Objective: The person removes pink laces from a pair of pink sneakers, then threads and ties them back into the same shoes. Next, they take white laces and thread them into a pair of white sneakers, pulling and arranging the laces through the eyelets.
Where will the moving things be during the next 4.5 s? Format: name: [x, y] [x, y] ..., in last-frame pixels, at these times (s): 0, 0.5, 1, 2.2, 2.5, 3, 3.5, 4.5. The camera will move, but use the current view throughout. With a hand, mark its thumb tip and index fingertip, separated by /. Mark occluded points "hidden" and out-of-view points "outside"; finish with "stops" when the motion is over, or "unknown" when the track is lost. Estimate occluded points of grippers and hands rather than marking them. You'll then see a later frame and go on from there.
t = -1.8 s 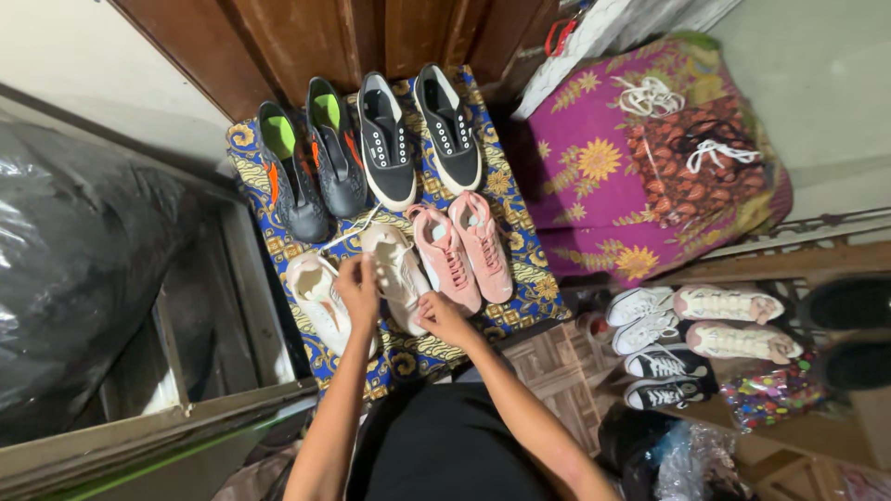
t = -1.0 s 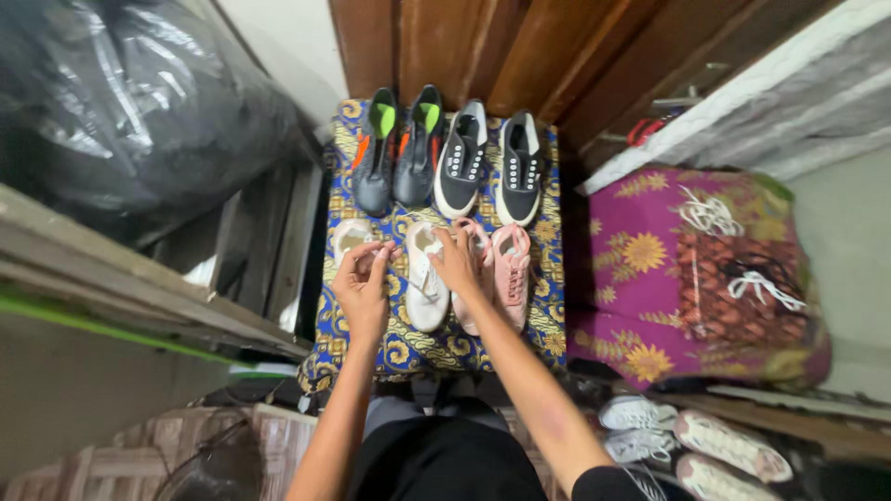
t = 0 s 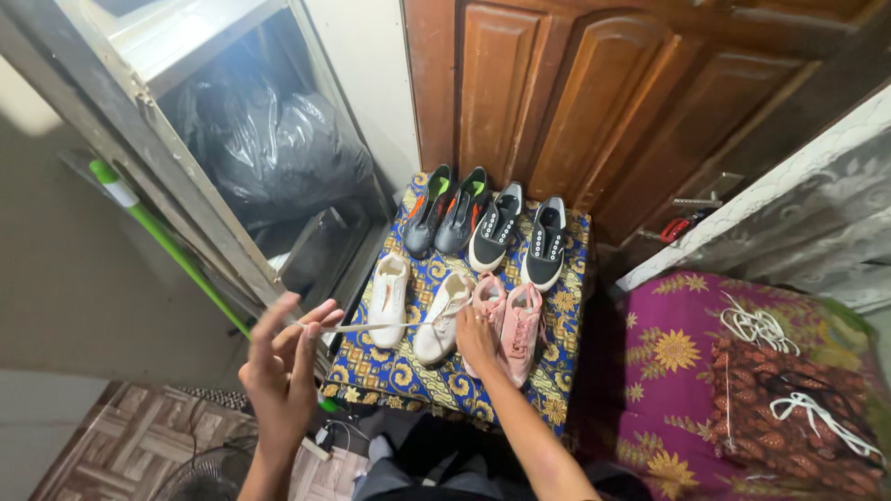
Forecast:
white shoelace: [379, 326] [402, 329] [462, 320] [454, 186] [469, 202] [501, 242] [485, 337] [450, 294]
left hand: [311, 327]/[292, 296] [350, 327]/[352, 321] [404, 257]/[404, 242] [449, 198]/[452, 185] [455, 211]/[461, 199] [512, 228]/[514, 213] [427, 304]/[405, 290] [337, 193]/[336, 188]
right hand: [459, 327]/[461, 312] [453, 323]/[455, 311] [524, 302]/[520, 303] [467, 200]/[467, 187] [479, 210]/[483, 202] [488, 259]/[511, 241] [593, 326]/[592, 327] [690, 364]/[685, 377]

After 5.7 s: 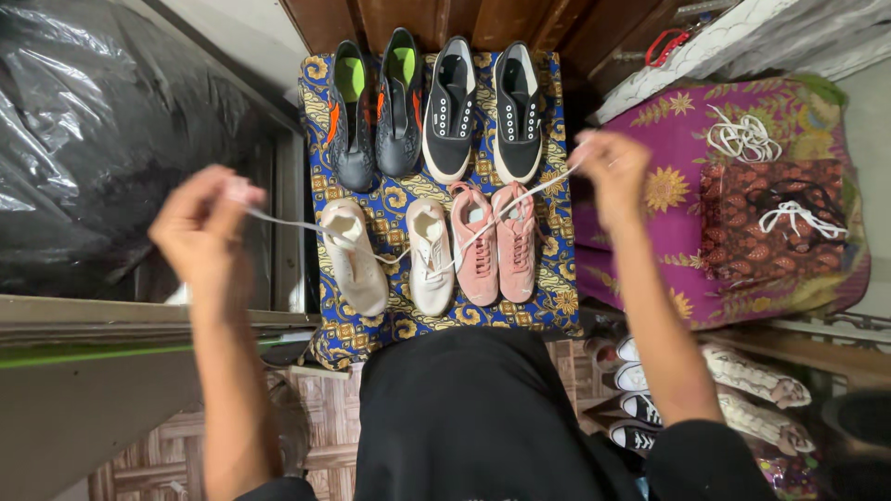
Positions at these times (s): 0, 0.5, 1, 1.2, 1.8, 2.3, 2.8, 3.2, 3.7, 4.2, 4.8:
white shoelace: [434, 269] [434, 274] [435, 282] [436, 282] [436, 275] [453, 266] [465, 263] stops
left hand: [243, 194]/[229, 177] [416, 280]/[415, 274] [422, 277]/[412, 273] [420, 280]/[408, 274] [423, 276]/[412, 271] [431, 277]/[419, 268] [435, 274]/[430, 247] [431, 278]/[425, 260] [415, 287]/[425, 270] [407, 287]/[427, 281] [428, 278]/[420, 269]
right hand: [583, 154]/[585, 141] [448, 270]/[448, 264] [451, 275]/[452, 271] [449, 275]/[450, 273] [442, 274]/[446, 272] [441, 270]/[443, 263] [446, 278]/[442, 262] [449, 281]/[444, 268] stops

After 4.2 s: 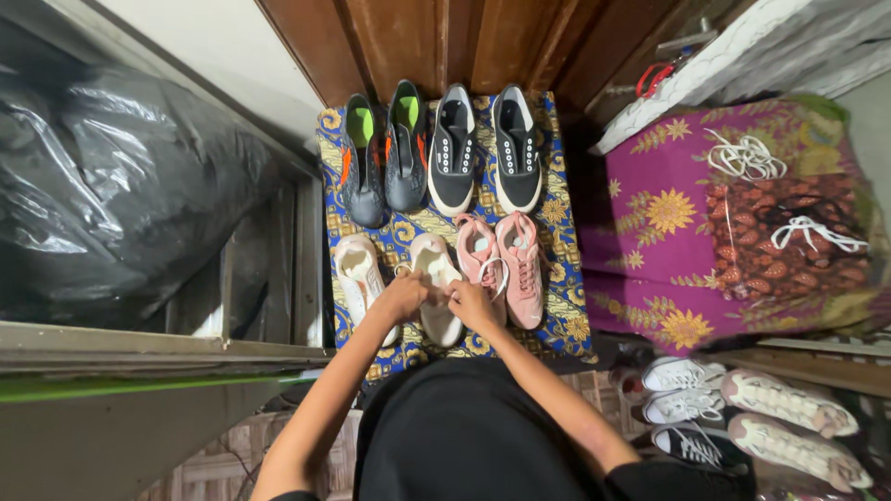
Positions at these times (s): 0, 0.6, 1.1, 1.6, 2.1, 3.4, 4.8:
white shoelace: [471, 283] [471, 285] [471, 287] [471, 284] [466, 282] [436, 282] [437, 293]
left hand: [416, 311]/[435, 304] [436, 302]/[428, 294] [420, 318]/[430, 310] [422, 313]/[429, 304] [425, 311]/[430, 307] [429, 274]/[424, 269] [466, 318]/[414, 302]
right hand: [452, 300]/[448, 291] [451, 302]/[450, 295] [451, 305]/[449, 296] [451, 302]/[448, 293] [452, 301]/[449, 293] [439, 277]/[440, 273] [433, 265]/[434, 264]

